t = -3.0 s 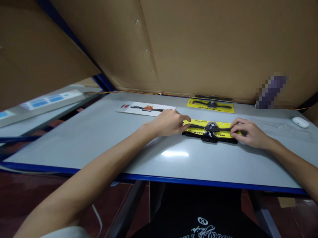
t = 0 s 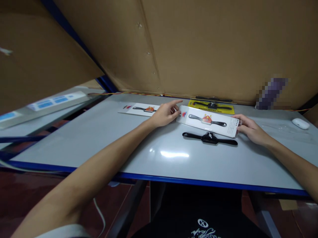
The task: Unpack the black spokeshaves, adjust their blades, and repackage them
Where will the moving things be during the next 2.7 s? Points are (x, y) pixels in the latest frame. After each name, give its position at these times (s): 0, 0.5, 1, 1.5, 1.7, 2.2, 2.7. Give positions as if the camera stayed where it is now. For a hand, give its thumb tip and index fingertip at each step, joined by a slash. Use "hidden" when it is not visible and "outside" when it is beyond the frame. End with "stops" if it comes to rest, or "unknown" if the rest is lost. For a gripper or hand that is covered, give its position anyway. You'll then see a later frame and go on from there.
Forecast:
yellow and white backing card: (207, 121) (206, 120) (200, 117) (185, 111) (177, 109) (158, 106) (155, 111)
left hand: (180, 112)/(183, 103) (178, 113)/(182, 98) (174, 109)/(178, 97) (160, 103)/(165, 95) (153, 102)/(157, 94) (138, 101)/(139, 94) (157, 102)/(160, 100)
right hand: (236, 128)/(229, 121) (235, 128)/(228, 118) (233, 128)/(225, 116) (232, 127)/(226, 116) (234, 127)/(228, 116) (236, 126)/(231, 116) (237, 123)/(232, 112)

